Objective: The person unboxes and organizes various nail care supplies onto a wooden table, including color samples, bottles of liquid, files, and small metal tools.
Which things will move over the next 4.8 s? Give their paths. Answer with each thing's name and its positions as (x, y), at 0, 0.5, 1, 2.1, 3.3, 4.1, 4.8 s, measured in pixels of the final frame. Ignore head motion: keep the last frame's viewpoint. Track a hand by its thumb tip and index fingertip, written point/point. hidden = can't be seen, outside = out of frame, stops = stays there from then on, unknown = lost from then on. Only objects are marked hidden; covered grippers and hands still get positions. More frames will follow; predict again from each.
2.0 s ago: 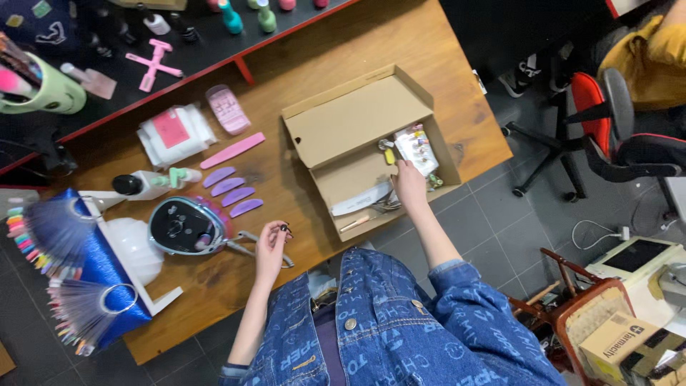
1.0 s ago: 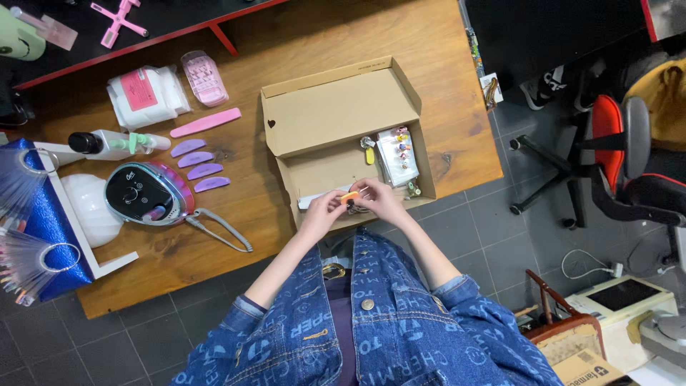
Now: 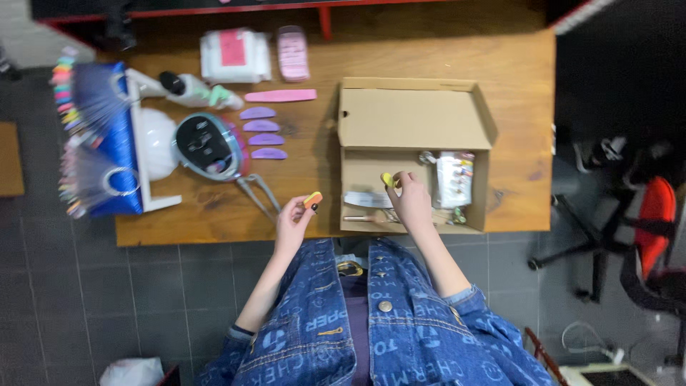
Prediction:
orange mini buffer: (312, 199) (263, 218) (254, 219) (279, 192) (267, 192) stops
yellow mini buffer: (387, 179) (285, 177) (277, 173) (262, 178) stops
stack of white nail files: (368, 199) (368, 199) (368, 199) (368, 199) (368, 199) (377, 201) (381, 203)
left hand: (312, 210)/(309, 199) (263, 228)/(257, 218) (251, 227)/(249, 218) (260, 213)/(260, 202) (290, 213)/(294, 205) (352, 217)/(343, 196) (356, 216)/(351, 187)
right hand: (388, 189)/(394, 184) (290, 184)/(288, 175) (279, 177)/(278, 170) (281, 199)/(284, 191) (352, 200)/(352, 189) (405, 209)/(402, 192) (412, 214)/(404, 198)

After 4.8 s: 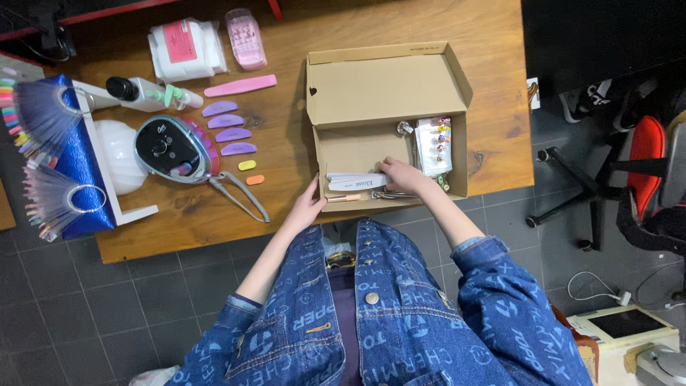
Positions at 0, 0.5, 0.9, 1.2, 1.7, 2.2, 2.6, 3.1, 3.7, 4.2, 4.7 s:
open cardboard box: (387, 127) (428, 129) (451, 122) stops
stack of white nail files: (358, 181) (412, 165) (432, 173) (394, 173) (301, 176) (267, 187) (253, 189) (249, 189) (241, 191) stops
left hand: (327, 200)/(319, 171) (359, 194)/(354, 161) (384, 188)/(380, 155) (362, 171)/(362, 159) (299, 177)/(313, 170) (266, 185)/(279, 174) (255, 186)/(266, 176) (247, 189)/(260, 177) (243, 188)/(252, 182) stops
right hand: (389, 188)/(379, 173) (425, 199)/(426, 177) (428, 210)/(434, 191) (391, 215)/(393, 197) (310, 212)/(316, 200) (284, 205)/(285, 186) (268, 209)/(272, 189) (264, 207)/(266, 187) (263, 206)/(267, 181) (256, 205)/(255, 175) (254, 204)/(252, 180)

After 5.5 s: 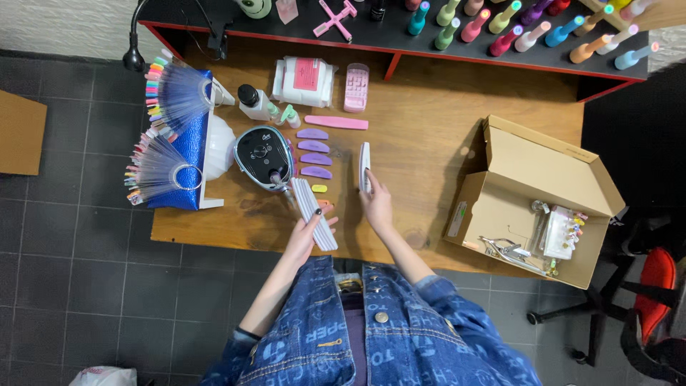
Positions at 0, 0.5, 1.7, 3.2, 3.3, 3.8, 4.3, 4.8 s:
white curved nail file: (364, 172) (345, 161) stops
stack of white nail files: (314, 214) (318, 219) (328, 206) (355, 210) (355, 211) (350, 212) (349, 214) (358, 217)
left hand: (321, 212)/(326, 204) (324, 219)/(330, 212) (328, 201)/(338, 198) (362, 213)/(364, 203) (365, 213)/(366, 202) (366, 216)/(365, 207) (358, 213)/(363, 210) (376, 212)/(374, 210)
right hand: (362, 192)/(367, 170) (343, 177)/(347, 157) (340, 210)/(340, 201) (361, 227)/(363, 207) (362, 227)/(362, 207) (361, 228)/(364, 206) (367, 227)/(366, 207) (369, 224)/(374, 204)

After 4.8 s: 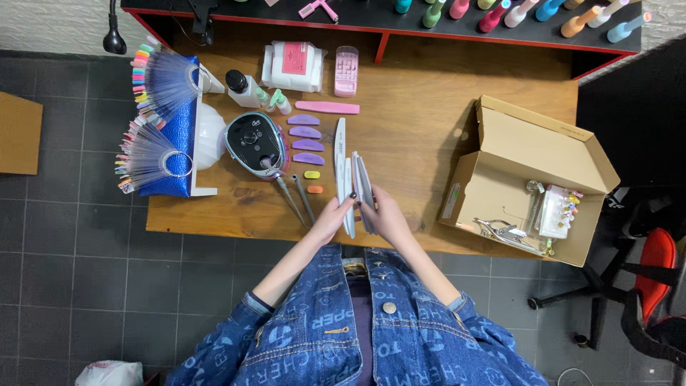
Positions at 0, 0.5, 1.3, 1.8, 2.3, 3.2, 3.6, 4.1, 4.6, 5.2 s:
grey curved nail file: (364, 193) (360, 193) (362, 190) (362, 188) (362, 186) (364, 186) (363, 185) (362, 180) (356, 150) (358, 149)
stack of white nail files: (346, 197) (348, 197) (347, 195) (345, 194) (347, 193) (346, 193) (347, 192) (336, 192) (312, 198) (314, 187)
left hand: (364, 192)/(362, 191) (364, 191)/(360, 195) (359, 192)/(359, 189) (358, 190)/(359, 189) (358, 192)/(359, 191) (357, 191)/(359, 190) (358, 189)/(360, 189) (348, 187)/(350, 187) (319, 194)/(325, 184) (319, 184)/(329, 175)
right hand: (358, 205)/(363, 185) (366, 201)/(362, 184) (363, 203)/(367, 184) (361, 200)/(369, 179) (362, 196)/(371, 177) (366, 196)/(372, 176) (363, 195)/(370, 175) (365, 183)/(365, 170) (357, 152)/(359, 146) (362, 153)/(364, 146)

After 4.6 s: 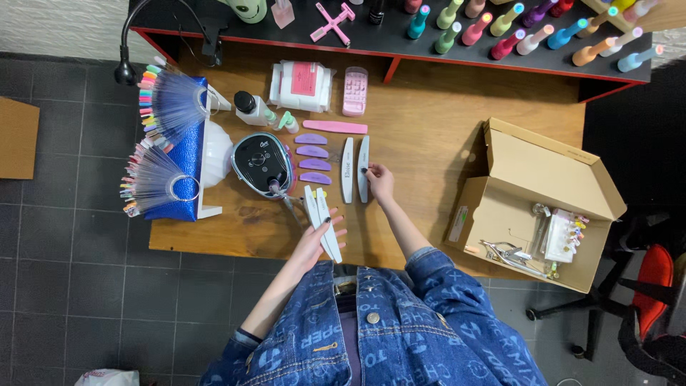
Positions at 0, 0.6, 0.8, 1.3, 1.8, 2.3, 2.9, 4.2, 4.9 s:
stack of white nail files: (323, 224) (325, 214) (329, 209) (349, 216) (358, 218) (363, 226) (354, 197) (381, 168) (382, 172)
left hand: (329, 221)/(335, 210) (331, 212)/(339, 201) (327, 200)/(344, 198) (344, 199)/(366, 209) (357, 200)/(373, 220) (367, 208)/(378, 229) (347, 195)/(364, 193) (326, 216)/(334, 213) (336, 222)/(341, 220)
right hand: (364, 172)/(367, 165) (370, 174)/(373, 167) (368, 172)/(373, 165) (356, 191)/(356, 182) (365, 190)/(367, 174) (388, 190)/(373, 182) (355, 224)/(362, 206) (376, 184)/(381, 173) (408, 209)/(410, 202)

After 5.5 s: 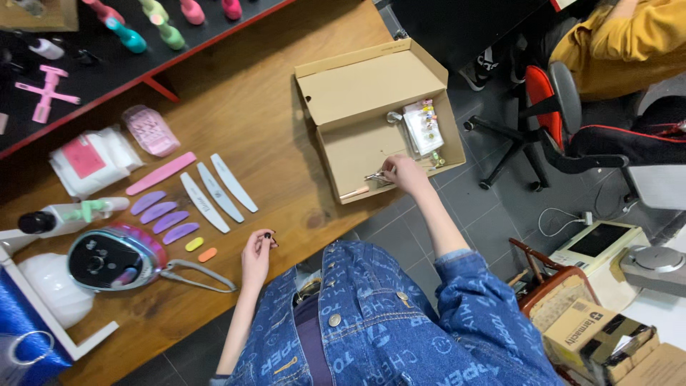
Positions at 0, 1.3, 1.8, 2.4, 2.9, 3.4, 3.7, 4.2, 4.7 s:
metal cuticle nipper: (378, 176) (351, 179) (292, 229) (248, 254) (243, 252) (239, 255) (231, 257) (209, 276) (214, 283)
left hand: (267, 236)/(272, 232) (356, 183)/(353, 169) (295, 231)/(296, 224) (246, 272)/(239, 263) (234, 270)/(234, 267) (233, 274)/(228, 272) (248, 264)/(247, 260) (224, 278)/(213, 280) (230, 289)/(226, 290)
right hand: (383, 174)/(384, 171) (362, 189)/(362, 186) (312, 230)/(305, 224) (267, 264)/(265, 258) (262, 260)/(263, 255) (260, 257)/(265, 251) (290, 234)/(291, 229) (318, 211)/(321, 208) (262, 270)/(260, 267)

